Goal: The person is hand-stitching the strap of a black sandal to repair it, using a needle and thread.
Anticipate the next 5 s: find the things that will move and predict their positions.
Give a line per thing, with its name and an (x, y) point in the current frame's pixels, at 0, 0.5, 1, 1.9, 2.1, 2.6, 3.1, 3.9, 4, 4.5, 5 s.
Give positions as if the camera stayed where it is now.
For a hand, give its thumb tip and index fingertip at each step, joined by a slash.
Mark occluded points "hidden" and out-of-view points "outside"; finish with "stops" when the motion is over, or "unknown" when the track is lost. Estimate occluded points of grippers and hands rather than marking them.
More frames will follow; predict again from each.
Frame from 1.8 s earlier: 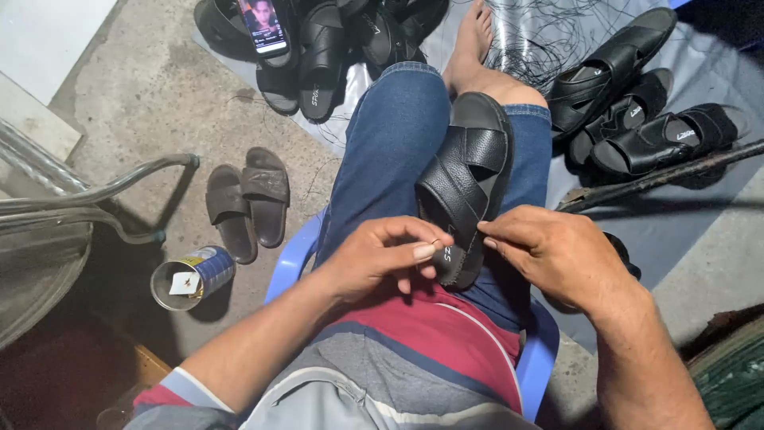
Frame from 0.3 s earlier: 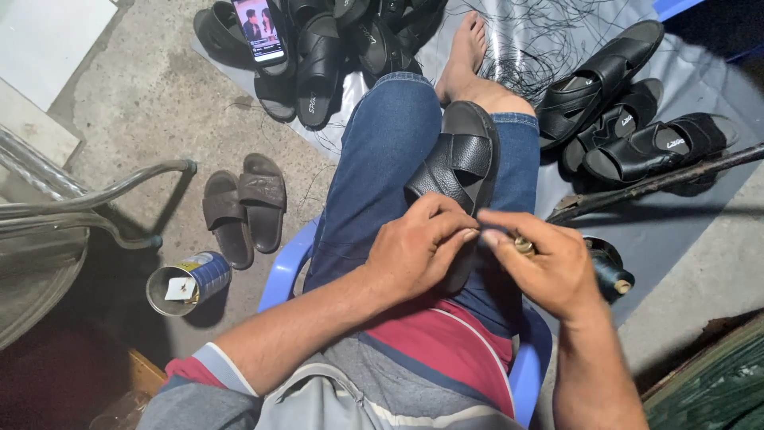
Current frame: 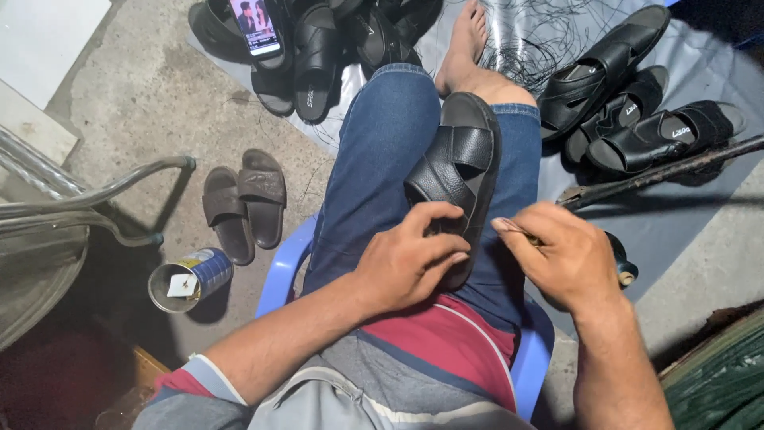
black cross-strap sandal: (456, 179) (454, 184) (458, 188) (459, 186) (457, 191) (446, 218) (431, 185) (411, 175) (427, 185) (457, 193) (454, 185)
brass-handled stitching awl: (530, 238) (521, 239) (513, 241) (518, 236) (543, 241) (620, 260) (493, 183) (464, 149) (482, 169) (476, 199) (471, 226)
left hand: (460, 257)/(465, 249) (449, 260)/(455, 253) (416, 244)/(425, 222) (436, 236)/(441, 244) (419, 243)/(432, 236) (337, 242)/(345, 219) (426, 276)/(414, 259) (405, 227)/(411, 220) (421, 243)/(421, 233) (437, 234)/(434, 239) (435, 231)/(432, 235)
right hand: (499, 225)/(504, 229) (562, 243)/(564, 228) (492, 240)/(487, 229) (487, 223)/(482, 213) (509, 232)/(506, 223) (600, 250)/(617, 219) (464, 175)/(480, 130) (435, 147)/(452, 104) (450, 159)/(470, 113) (510, 257)/(498, 228) (497, 243)/(478, 227)

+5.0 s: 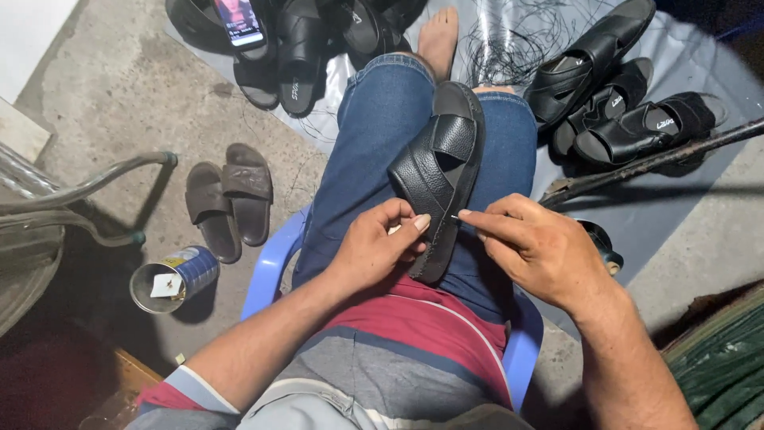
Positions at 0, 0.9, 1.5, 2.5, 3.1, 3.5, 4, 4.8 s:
black cross-strap sandal: (442, 177) (444, 176) (450, 173) (451, 164) (457, 160) (450, 163) (470, 165) (455, 171)
black stitching thread: hidden hidden hidden hidden hidden hidden (482, 207) (466, 223)
left hand: (424, 223)/(421, 227) (426, 224)/(424, 227) (432, 228)/(439, 207) (475, 227)/(467, 209) (480, 223)/(471, 204) (479, 287)/(465, 213) (462, 275)/(490, 235) (428, 279)/(458, 244)
right hand: (486, 234)/(466, 219) (485, 235)/(462, 221) (486, 241)/(467, 220) (495, 222)/(488, 210) (494, 217)/(489, 206) (506, 212)/(502, 199) (526, 206)/(524, 198) (501, 222)/(495, 209)

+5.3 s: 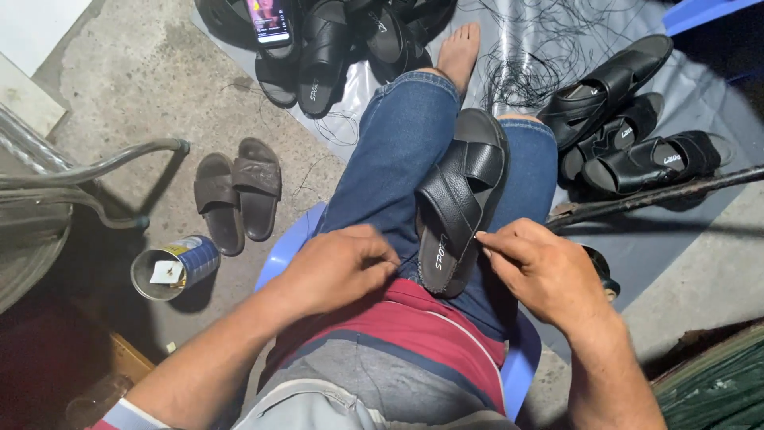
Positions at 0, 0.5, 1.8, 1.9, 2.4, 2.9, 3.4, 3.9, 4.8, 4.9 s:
black cross-strap sandal: (462, 201) (462, 198) (472, 187) (470, 185) (474, 195) (476, 199) (464, 207) stops
brass-handled stitching awl: (479, 236) (477, 236) (558, 294) (552, 280) (507, 264) (509, 262) (512, 261) (512, 262) (512, 269) (503, 265)
black stitching thread: (412, 259) (437, 242) (512, 264) (508, 258) (476, 254) hidden hidden hidden (378, 243) hidden
left hand: (392, 270)/(394, 265) (426, 240)/(419, 221) (497, 267)/(500, 255) (489, 262)/(493, 253) (470, 270)/(472, 266) (452, 269)/(457, 257) (420, 260)/(428, 257) (411, 259)/(412, 228) (323, 217)/(332, 237) (313, 210)/(303, 191)
right hand: (490, 250)/(479, 238) (489, 247)/(477, 235) (527, 310)/(525, 235) (515, 282)/(523, 215) (488, 264)/(489, 256) (600, 260)/(613, 237) (478, 257)/(482, 246) (484, 248)/(484, 244) (481, 261)/(475, 256) (473, 260)/(466, 254)

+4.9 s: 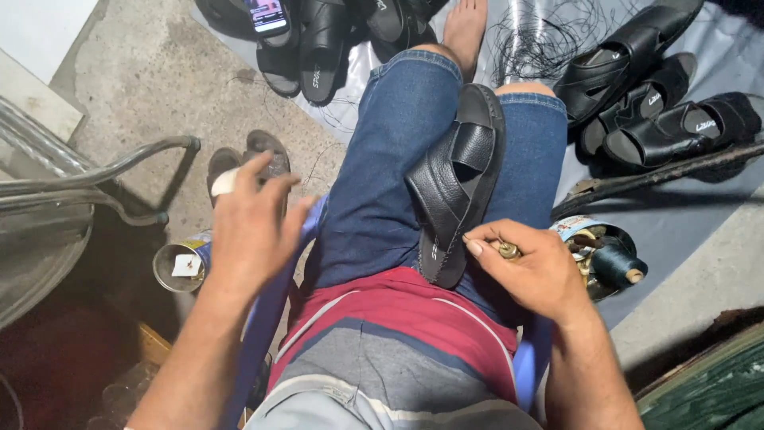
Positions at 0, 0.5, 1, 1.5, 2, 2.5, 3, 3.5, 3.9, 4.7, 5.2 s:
brass-handled stitching awl: (506, 248) (528, 239) (478, 221) (475, 222) (475, 221) (476, 223) (478, 224) (476, 223) (478, 222) (531, 256) (537, 253)
black stitching thread: hidden hidden hidden hidden hidden hidden (416, 240) (438, 233) hidden hidden hidden
left hand: (307, 200)/(297, 180) (428, 242)/(421, 207) (452, 235)/(432, 240) (452, 233)/(435, 245) (460, 238)/(445, 247) (468, 242)/(453, 244) (382, 255)/(388, 258) (428, 225)/(423, 217) (437, 234)/(423, 233) (474, 231)/(478, 224) (457, 263)/(465, 258)
right hand: (474, 245)/(467, 239) (503, 248)/(494, 209) (505, 242)/(484, 220) (507, 246)/(477, 220) (499, 248)/(480, 219) (489, 236)/(482, 222) (485, 236)/(480, 222) (483, 234)/(477, 221) (517, 249)/(492, 219) (492, 257)/(490, 216) (494, 259)/(488, 248)

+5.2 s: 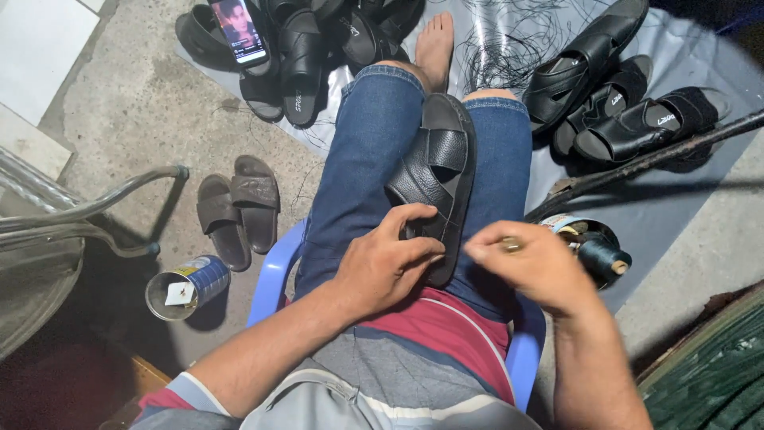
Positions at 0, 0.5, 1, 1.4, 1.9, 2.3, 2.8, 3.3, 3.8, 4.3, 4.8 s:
brass-handled stitching awl: (511, 244) (498, 235) (484, 225) (494, 235) (494, 239) (477, 229) (455, 216) (454, 215) (454, 215) hidden hidden
left hand: (434, 258)/(441, 252) (412, 247)/(408, 224) (339, 375)/(358, 386) (423, 243)/(423, 227) (366, 233)/(380, 232) (379, 240)/(378, 213) (435, 230)/(432, 232) (432, 229)/(429, 235) (435, 232)/(426, 238) (436, 232)/(426, 244) (445, 240)/(443, 239)
right hand: (471, 253)/(466, 245) (558, 236)/(568, 200) (458, 218)/(457, 213) (463, 224)/(459, 219) (463, 237)/(461, 228) (500, 248)/(483, 218) (483, 235)/(459, 214) (488, 234)/(455, 212) (480, 238)/(457, 213) (477, 243)/(458, 213) (476, 235)/(454, 217)

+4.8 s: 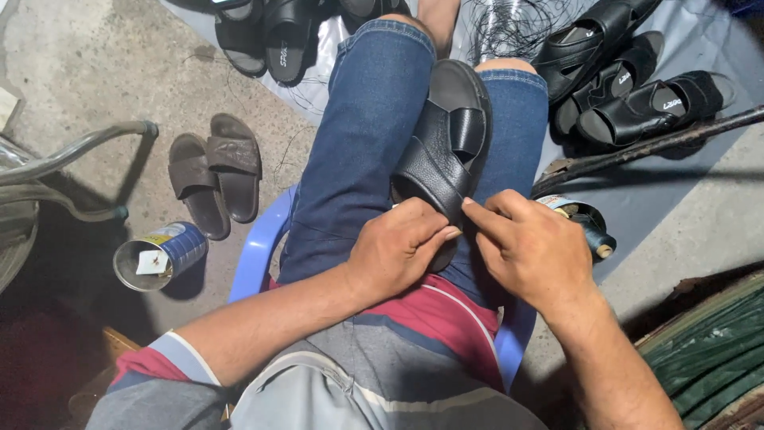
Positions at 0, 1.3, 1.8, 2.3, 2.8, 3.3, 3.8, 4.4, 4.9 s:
black cross-strap sandal: (444, 158) (471, 165) (482, 167) (468, 169) (448, 177) (448, 173) (444, 173) (450, 166) (449, 168)
brass-handled stitching awl: hidden hidden hidden hidden (476, 211) (473, 211) (502, 236) (540, 269) (496, 239)
black stitching thread: hidden (493, 216) (503, 220) (476, 226) (409, 236) (427, 221) (451, 232) (485, 247) (461, 229)
left hand: (453, 232)/(451, 230) (460, 283)/(490, 264) (484, 296)/(509, 266) (455, 294)/(475, 264) (373, 245)/(380, 241) (412, 221)/(404, 202) (425, 228)/(428, 216) (472, 242)/(477, 227) (442, 256)/(449, 245)
right hand: (485, 227)/(463, 205) (520, 206)/(518, 199) (523, 204)/(518, 198) (513, 211)/(512, 200) (490, 226)/(475, 212) (488, 224)/(475, 211) (499, 248)/(470, 221) (511, 282)/(499, 218) (477, 239)/(476, 226)

